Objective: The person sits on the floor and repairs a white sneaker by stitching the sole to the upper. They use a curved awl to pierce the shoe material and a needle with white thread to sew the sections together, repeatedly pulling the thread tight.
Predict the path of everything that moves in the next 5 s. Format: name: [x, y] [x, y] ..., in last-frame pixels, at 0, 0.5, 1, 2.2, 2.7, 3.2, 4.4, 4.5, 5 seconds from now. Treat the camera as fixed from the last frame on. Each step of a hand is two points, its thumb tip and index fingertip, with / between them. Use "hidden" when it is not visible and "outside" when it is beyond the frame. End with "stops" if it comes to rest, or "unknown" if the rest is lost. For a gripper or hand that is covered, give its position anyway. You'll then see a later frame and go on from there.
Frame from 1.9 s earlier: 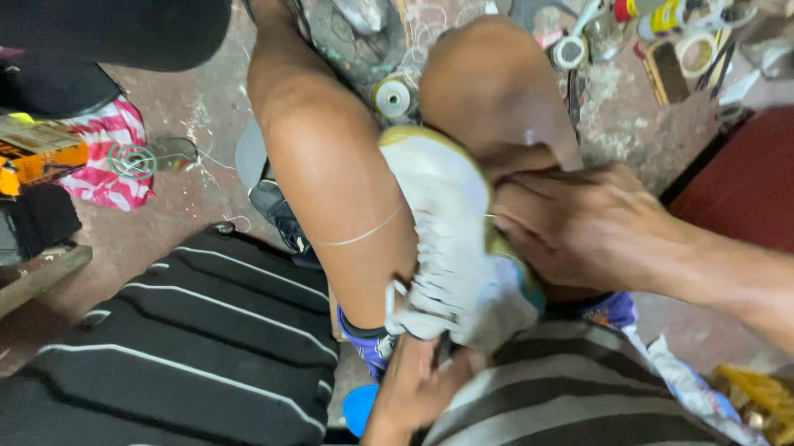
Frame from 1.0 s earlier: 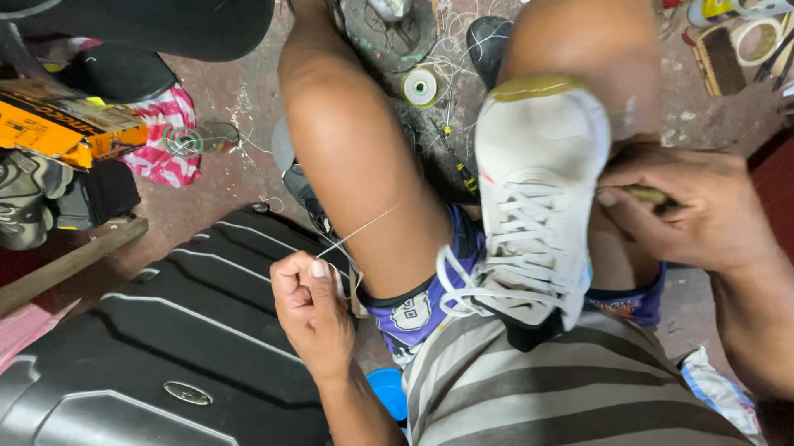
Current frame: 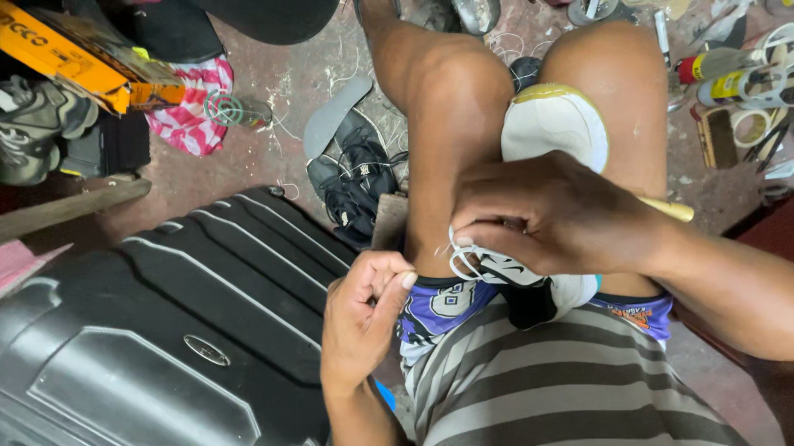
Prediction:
white sneaker with gum sole: [548, 204] [552, 206] [551, 196] [538, 171] [504, 208] [483, 220] [481, 222] [477, 222] [470, 222]
awl with yellowish handle: [660, 207] [660, 207] [660, 207] [660, 207] [628, 191] [636, 188] hidden hidden hidden
white sewing thread: [434, 253] [442, 212] [435, 225] hidden hidden hidden hidden hidden hidden
left hand: [407, 274]/[403, 271] [384, 245]/[389, 239] [412, 243]/[410, 234] [498, 281]/[498, 278] [477, 271]/[481, 275] [450, 271]/[459, 255] [460, 271]/[464, 244] [461, 271]/[464, 244] [440, 271]/[442, 253]
right hand: [466, 236]/[470, 228] [469, 217]/[470, 210] [459, 215]/[464, 206] [458, 227]/[464, 220] [593, 221]/[602, 178] [606, 201]/[588, 187] [599, 193]/[585, 190] [591, 189]/[584, 191] [583, 213]/[581, 195]

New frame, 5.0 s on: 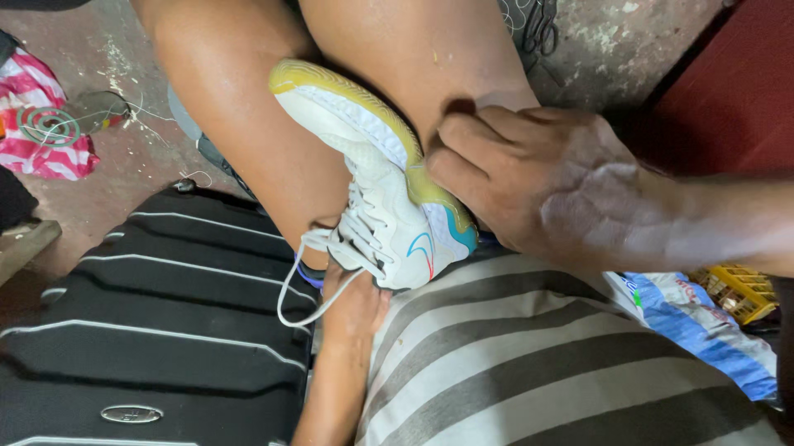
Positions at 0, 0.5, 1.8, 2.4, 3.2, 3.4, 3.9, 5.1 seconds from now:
white sneaker with gum sole: [385, 186] [383, 189] [372, 184] [365, 185] [387, 174] [377, 184] [279, 202] [359, 199]
awl with yellowish handle: hidden hidden [631, 47] [671, 20] [536, 131] [663, 54] outside [735, 33]
white sewing thread: hidden hidden [455, 91] [442, 123] [456, 139] [508, 112] [656, 57] [532, 115]
left hand: [374, 248]/[371, 227] [380, 255]/[371, 234] [368, 251]/[378, 244] [360, 257]/[364, 244] [428, 257]/[412, 237] [393, 249]/[389, 240] [304, 284]/[282, 232] [353, 263]/[355, 242]
right hand: [460, 193]/[451, 171] [442, 175]/[456, 164] [641, 56]/[670, 42] [654, 54]/[683, 41] [485, 142]/[487, 130] [586, 74]/[591, 63] outside [701, 33]/[701, 40]

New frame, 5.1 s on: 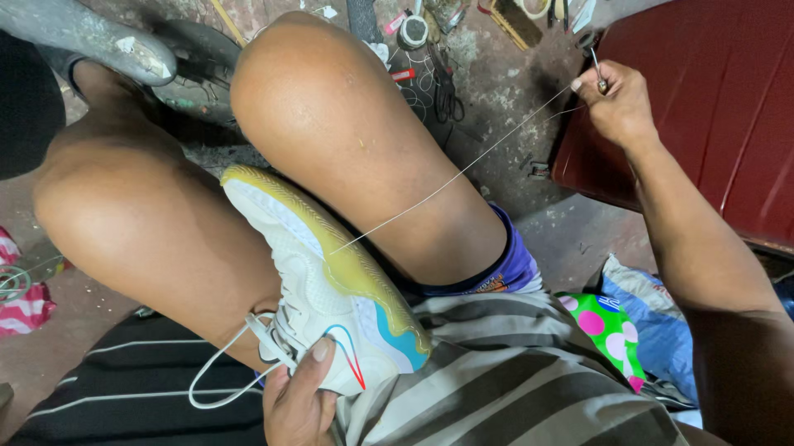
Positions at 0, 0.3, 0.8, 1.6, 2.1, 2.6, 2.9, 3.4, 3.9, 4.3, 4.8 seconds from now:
white sneaker with gum sole: [316, 282] [324, 277] [325, 279] [340, 273] [356, 276] [359, 280] [359, 278] [357, 272] [351, 272] [355, 267] [348, 281]
awl with yellowish handle: [600, 79] [600, 76] [634, 65] [498, 127] [351, 254] [345, 255] [345, 253] [324, 253] [316, 252] hidden hidden
white sewing thread: [457, 176] [460, 174] [475, 171] [351, 249] [351, 249] [351, 249] [351, 249] [351, 249] [351, 249] hidden hidden
left hand: [319, 345]/[321, 322] [367, 355]/[355, 337] [374, 348]/[372, 333] [360, 348]/[359, 329] [380, 345]/[377, 312] [392, 349]/[386, 327] [393, 340]/[388, 326] [390, 335]/[384, 313] [388, 335]/[383, 314] [393, 333]/[387, 308] [392, 348]/[374, 308]
right hand: [576, 84]/[579, 88] [583, 72]/[590, 84] [626, 66]/[629, 74] [491, 133]/[470, 119] [406, 253]/[354, 237] [402, 260]/[354, 240] [401, 256]/[356, 234] [385, 261]/[354, 240] [382, 249]/[360, 239] [357, 257]/[355, 246] [367, 252]/[359, 245]

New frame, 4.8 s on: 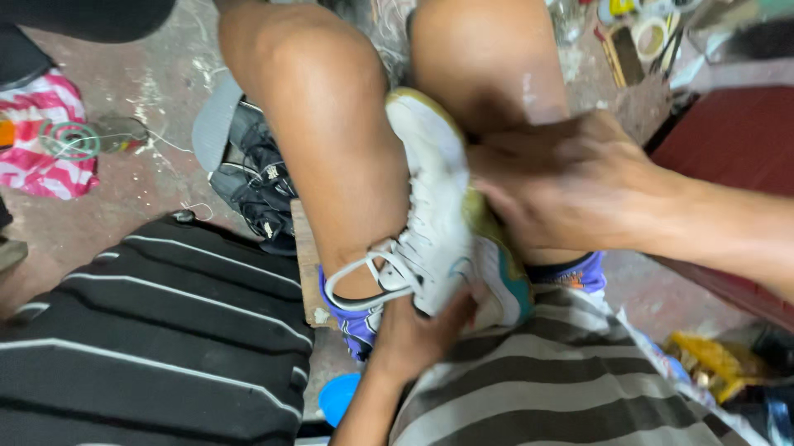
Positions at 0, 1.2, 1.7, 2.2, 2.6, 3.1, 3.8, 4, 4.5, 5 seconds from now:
white sneaker with gum sole: [449, 217] [506, 199] [559, 199] [567, 194] [556, 185] [568, 160] [452, 171] [435, 177] [430, 186] [421, 212]
awl with yellowish handle: hidden [615, 190] [652, 163] [652, 163] [652, 163] [652, 163] [652, 163] [652, 163] [652, 163] [639, 171]
white sewing thread: hidden hidden hidden [502, 303] [467, 292] [490, 280] [543, 168] [548, 163] [519, 170] [518, 172]
left hand: [477, 291]/[464, 251] [403, 325]/[387, 311] [511, 264]/[515, 233] [486, 310]/[440, 252] [358, 309]/[316, 278] [462, 317]/[450, 312] [434, 267]/[439, 255] [429, 246]/[425, 228] [429, 257]/[418, 225] [410, 250]/[432, 224]
right hand: [496, 188]/[492, 179] [579, 179]/[583, 172] [618, 211]/[650, 156] [567, 228]/[580, 209] [558, 209]/[572, 193] [549, 203]/[571, 183] [465, 283]/[464, 258] [460, 287]/[447, 261] [458, 299]/[441, 272] [585, 211]/[605, 136]

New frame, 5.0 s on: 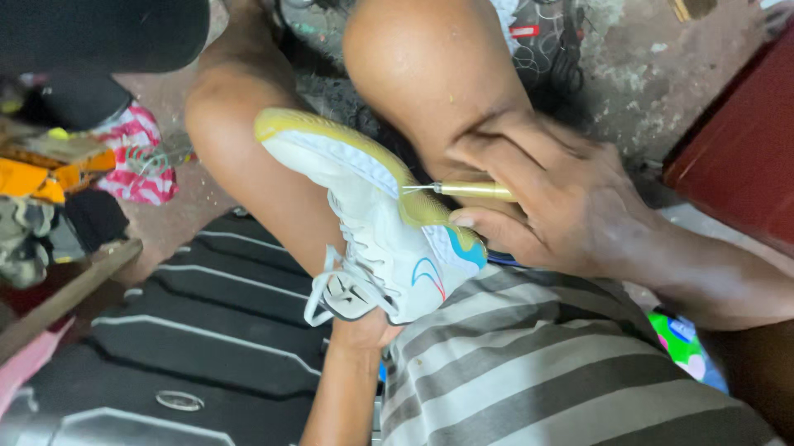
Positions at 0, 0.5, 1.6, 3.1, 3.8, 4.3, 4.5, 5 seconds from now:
white sneaker with gum sole: [378, 217] [389, 213] [390, 220] [362, 204] [359, 203] [356, 208] [357, 210] [359, 217]
awl with yellowish handle: [469, 190] [428, 189] [415, 192] [488, 167] [517, 208] [474, 207] [457, 207] [414, 206]
white sewing thread: [459, 168] [410, 190] [412, 195] [433, 180] [441, 217] [476, 136] [501, 127] [417, 230]
left hand: [367, 254]/[394, 225] [379, 256]/[390, 220] [380, 262]/[387, 230] [431, 212]/[417, 194] [424, 222]/[402, 153] [446, 229]/[372, 152] [445, 228]/[379, 153] [417, 242]/[380, 183]
right hand: [464, 220]/[468, 146] [438, 189]/[417, 177] [430, 201]/[437, 181] [462, 188]/[523, 168] [477, 230]/[478, 222] [637, 70]/[634, 55] [634, 90]/[628, 77] [435, 210]/[410, 179]

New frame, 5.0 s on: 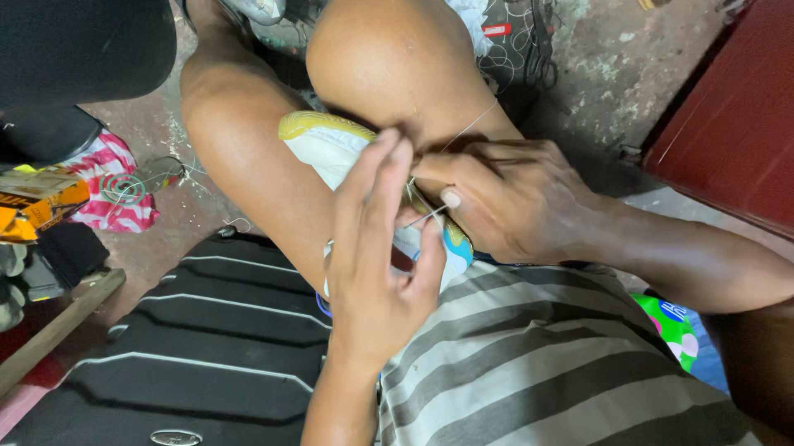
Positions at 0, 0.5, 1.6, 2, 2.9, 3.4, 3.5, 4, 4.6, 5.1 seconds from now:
white sneaker with gum sole: [370, 201] [382, 205] [390, 191] [399, 187] [493, 95] [522, 91] [500, 112] [464, 147] [465, 137] [412, 181]
awl with yellowish handle: [428, 186] [467, 167] [475, 141] [477, 136] [592, 51] [656, 57] [638, 61] [601, 87] [586, 49] [518, 126]
white sewing thread: [428, 213] [442, 170] [449, 168] [454, 152] [604, 43] [677, 45] [653, 65] [427, 269] [366, 287] [485, 136]
left hand: [426, 227]/[393, 163] [402, 303]/[402, 295] [362, 276]/[345, 279] [342, 274]/[318, 289] [390, 278]/[353, 240] [483, 287]/[473, 235] [473, 283]/[465, 262] [408, 322]/[380, 365] [319, 340]/[309, 352] [423, 263]/[421, 241]
right hand: [444, 194]/[419, 163] [435, 222]/[424, 136] [419, 178]/[436, 104] [420, 173]/[437, 101] [533, 68]/outside [591, 73]/[642, 13] [573, 72]/[631, 4] [523, 93]/[583, 96] [516, 77]/[561, 57] [441, 155]/[457, 90]

